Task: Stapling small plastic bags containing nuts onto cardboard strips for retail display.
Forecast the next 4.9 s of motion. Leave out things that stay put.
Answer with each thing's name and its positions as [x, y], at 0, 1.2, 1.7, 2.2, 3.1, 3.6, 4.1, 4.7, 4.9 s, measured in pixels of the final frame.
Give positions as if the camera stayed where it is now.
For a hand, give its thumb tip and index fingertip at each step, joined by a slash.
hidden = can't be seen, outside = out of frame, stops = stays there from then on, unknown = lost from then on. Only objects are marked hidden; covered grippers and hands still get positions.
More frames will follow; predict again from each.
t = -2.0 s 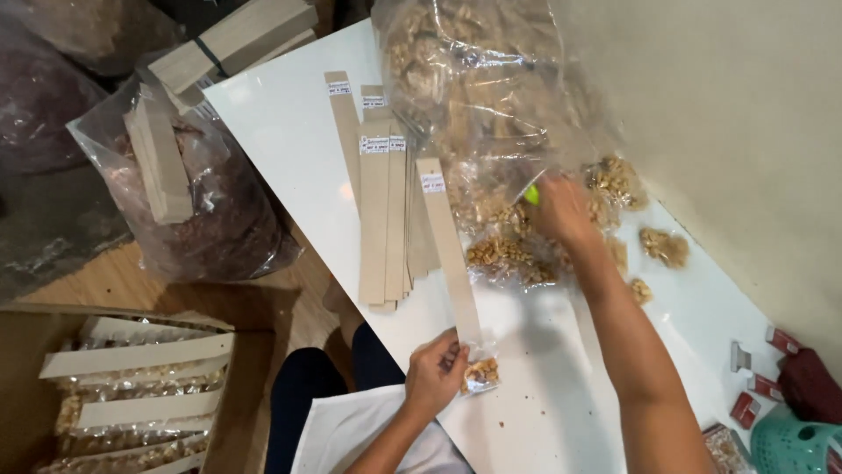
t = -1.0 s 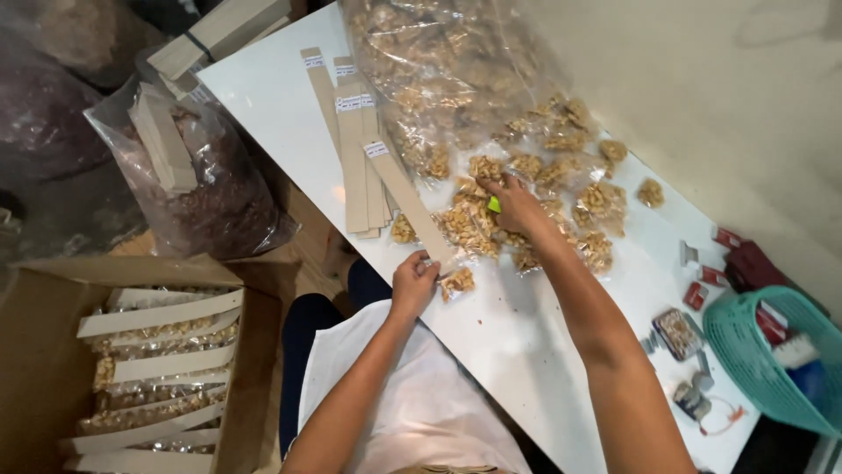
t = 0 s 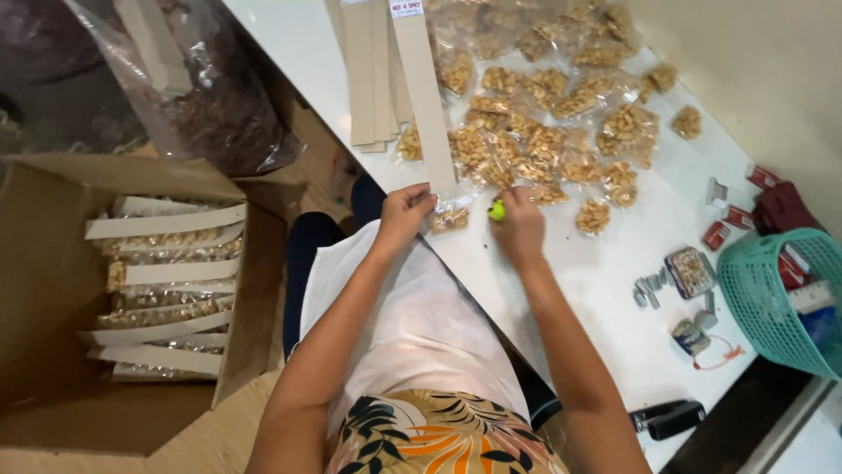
green stapler: [497, 211] [528, 188] [582, 192] [597, 229] [540, 192] [582, 187] [577, 224] [573, 203] [548, 193]
labeled cardboard strip: [425, 99] [541, 104] [527, 128] [494, 124] [546, 127] [487, 150] [476, 154] [519, 142] [540, 147]
small nut packet: [450, 219] [495, 235] [502, 253] [487, 251] [499, 260] [491, 270] [490, 269] [492, 269] [496, 273]
small nut packet: hidden [499, 227] [504, 244] [487, 237] [503, 248] [492, 255] [489, 255] [495, 256] [500, 260]
small nut packet: hidden hidden hidden [555, 230] [509, 235] [493, 239] [486, 236] [498, 243] [505, 247]
small nut packet: hidden hidden hidden hidden hidden hidden [525, 223] [502, 230] [511, 236]
left hand: [438, 198]/[436, 188] [491, 214]/[494, 210] [498, 222]/[498, 214] [481, 207]/[480, 199] [503, 217]/[505, 215] [485, 214]/[485, 213] [476, 204]/[478, 201] [502, 206]/[500, 203] [509, 212]/[510, 210]
right hand: [499, 215]/[501, 201] [555, 140]/[532, 163] [562, 171]/[570, 185] [566, 233]/[571, 227] [561, 141]/[552, 163] [551, 185]/[572, 187] [540, 228]/[547, 224] [572, 173]/[562, 186] [572, 146]/[551, 166]

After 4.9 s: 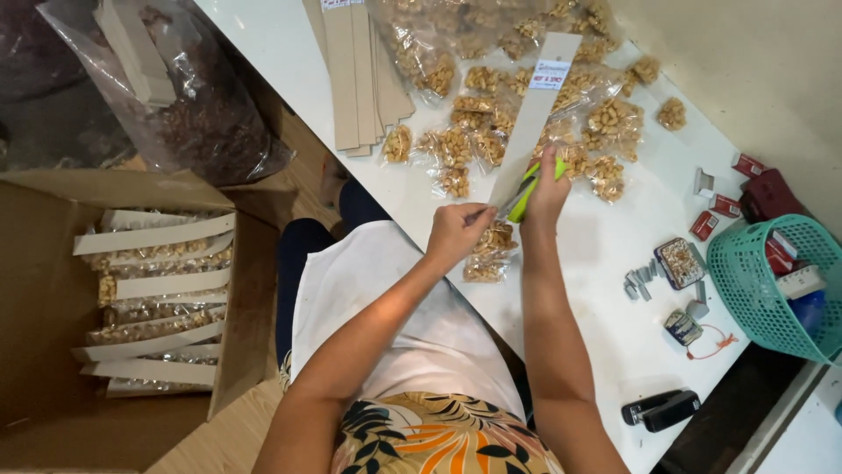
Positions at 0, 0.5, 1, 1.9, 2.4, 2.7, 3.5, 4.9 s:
green stapler: [530, 191] [557, 179] [588, 210] [543, 188] [639, 191] [612, 209] [555, 177] [545, 196]
labeled cardboard strip: [521, 145] [488, 162] [480, 167] [533, 165] [482, 184] [482, 187] [522, 176] [497, 195]
small nut packet: [483, 273] [487, 284] [484, 285] [486, 281] [486, 299] [487, 301] [490, 296] [498, 314]
small nut packet: [487, 259] [489, 271] [484, 271] [490, 269] [486, 283] [487, 285] [493, 282] [497, 299]
small nut packet: [491, 246] [490, 255] [484, 255] [495, 258] [486, 266] [488, 268] [497, 268] [497, 284]
small nut packet: [496, 234] [492, 239] [483, 237] [500, 245] [487, 248] [486, 250] [501, 252] [497, 268]
small nut packet: hidden hidden [536, 225] [506, 234] [488, 230] [487, 232] [506, 238] [496, 252]
small nut packet: hidden hidden hidden hidden [605, 177] [554, 217] [511, 224] [497, 235]
small nut packet: hidden hidden hidden hidden hidden [612, 178] [612, 178] [497, 217]
left hand: [493, 211]/[495, 209] [485, 214]/[483, 212] [472, 206]/[473, 201] [504, 212]/[506, 213] [482, 204]/[481, 204] [479, 200]/[479, 195] [506, 202]/[508, 204] [493, 191]/[492, 194]
right hand: [552, 143]/[533, 163] [537, 175]/[550, 171] [551, 212]/[554, 200] [565, 137]/[548, 151] [612, 183]/[639, 199] [577, 208]/[584, 199] [583, 135]/[562, 148] [516, 195]/[522, 186]

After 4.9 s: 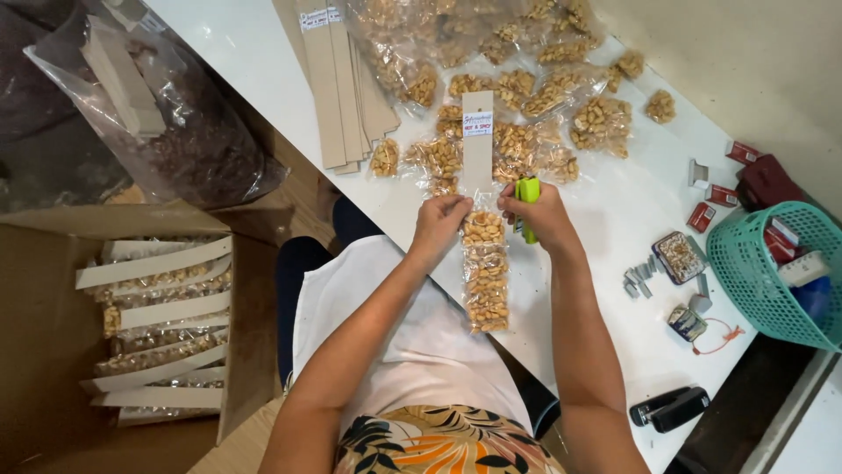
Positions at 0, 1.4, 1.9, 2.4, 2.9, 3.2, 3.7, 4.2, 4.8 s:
green stapler: [528, 201] [571, 200] [554, 184] [533, 175] [503, 293] [518, 283] [516, 326] [481, 298] [479, 293]
labeled cardboard strip: [480, 204] [479, 215] [489, 218] [499, 222] [478, 218] stops
small nut packet: [488, 308] [490, 321] [491, 323] [494, 324] hidden hidden hidden [492, 319] [492, 319]
small nut packet: [487, 292] [488, 306] [490, 307] [493, 308] hidden hidden hidden [490, 300] [490, 300]
small nut packet: [485, 276] [487, 290] [489, 291] [493, 293] hidden hidden hidden [488, 283] [488, 283]
small nut packet: [484, 261] [486, 273] [489, 275] [494, 278] [490, 275] [489, 273] stops
small nut packet: [484, 244] [483, 256] [488, 260] [495, 263] [490, 259] [487, 256] stops
small nut packet: [483, 225] [481, 238] [489, 244] [496, 247] [482, 237] stops
small nut packet: hidden [515, 231] [489, 225] [497, 231] [456, 204] stops
strip of staples: hidden hidden hidden hidden hidden hidden hidden [646, 286] [632, 301]
left hand: [476, 200]/[476, 203] [465, 201]/[468, 200] [485, 202]/[488, 205] [495, 207]/[499, 207] [519, 316]/[527, 298] [532, 315]/[518, 244] [511, 325]/[512, 279] [478, 300]/[471, 261] [481, 295]/[469, 257]
right hand: [499, 203]/[504, 194] [531, 209]/[537, 189] [535, 169]/[533, 173] [539, 126]/[528, 148] [505, 269]/[495, 277] [537, 285]/[516, 303] [521, 311]/[519, 323] [642, 294]/[649, 289] [625, 306]/[630, 300]

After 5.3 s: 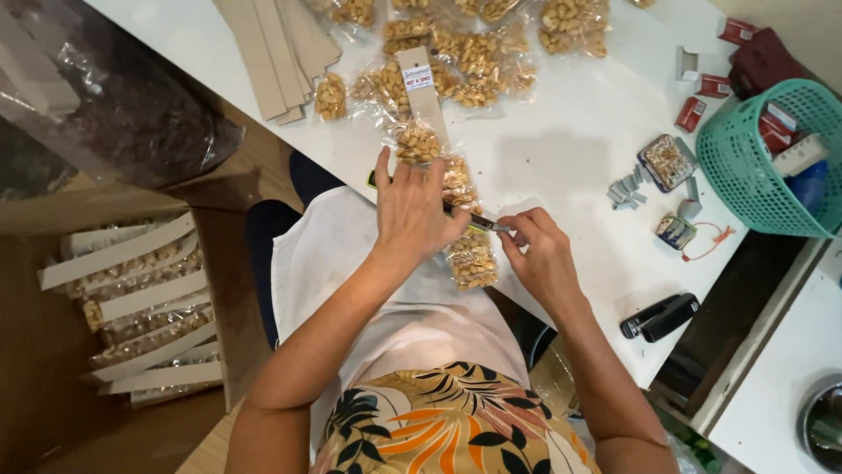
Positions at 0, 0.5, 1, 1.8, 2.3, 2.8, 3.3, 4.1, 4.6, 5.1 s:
green stapler: [450, 208] [459, 211] [511, 142] [532, 128] [508, 131] [506, 101] [494, 105] [534, 112] [519, 127] [502, 97]
labeled cardboard strip: [443, 158] [443, 158] [443, 158] [449, 166] [458, 159] [463, 162] [468, 161] [443, 176] [445, 171] [454, 171]
small nut packet: [467, 245] [467, 245] [467, 245] [471, 255] [472, 256] [473, 256] [473, 259] stops
small nut packet: [463, 224] [463, 224] [463, 224] [468, 239] [470, 241] [472, 241] [472, 246] stops
small nut packet: [460, 209] [460, 209] [460, 209] [463, 223] [467, 226] [469, 226] [470, 231] stops
small nut packet: [454, 192] [454, 192] [454, 192] [460, 206] [466, 209] [468, 212] [469, 217] [457, 214] stops
small nut packet: [454, 175] [454, 175] [454, 175] [453, 183] [463, 191] [466, 194] [466, 197] [449, 193] [450, 198] [457, 201]
small nut packet: [418, 141] [418, 141] [418, 141] [480, 165] [462, 167] [466, 173] [465, 175] [442, 172] [442, 182] [452, 182]
small nut packet: hidden hidden hidden hidden hidden hidden hidden [502, 96] [461, 178] [451, 160]
left hand: [458, 212]/[439, 176] [472, 217]/[461, 179] [420, 181]/[401, 173] [438, 144]/[430, 141] [451, 140]/[451, 140] [452, 146]/[456, 143] [457, 147]/[463, 147] [420, 145]/[422, 142] [421, 143]/[428, 132] [443, 131]/[445, 130]
right hand: [501, 233]/[499, 226] [483, 194]/[466, 210] [492, 159]/[491, 145] [490, 139]/[498, 130] [482, 128]/[487, 130] [536, 43]/[504, 75] [504, 42]/[483, 70] [518, 123]/[538, 100] [478, 150]/[484, 132] [478, 79]/[481, 86]

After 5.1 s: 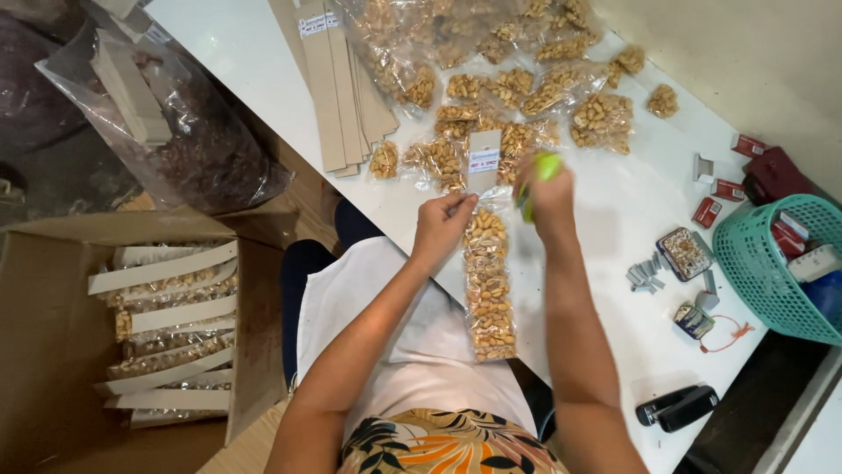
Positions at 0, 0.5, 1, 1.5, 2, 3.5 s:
green stapler: [537, 180] [521, 172] [569, 176] [524, 187] [538, 175] [535, 253]
labeled cardboard strip: [487, 237] [492, 244] [483, 256] [487, 255] [495, 256] [153, 308]
small nut packet: [485, 226] [492, 232] [477, 235] [484, 240] [497, 243] hidden
small nut packet: hidden hidden [520, 172] [483, 219] [503, 224] hidden
left hand: [482, 201]/[483, 201] [488, 204]/[492, 204] [467, 201]/[466, 200] [478, 193]/[477, 196] [496, 206]/[499, 204] [338, 148]/[310, 142]
right hand: [518, 164]/[519, 169] [522, 121]/[507, 150] [541, 179]/[552, 179] [489, 194]/[501, 182] [568, 129]/[538, 155] [525, 221]/[522, 235]

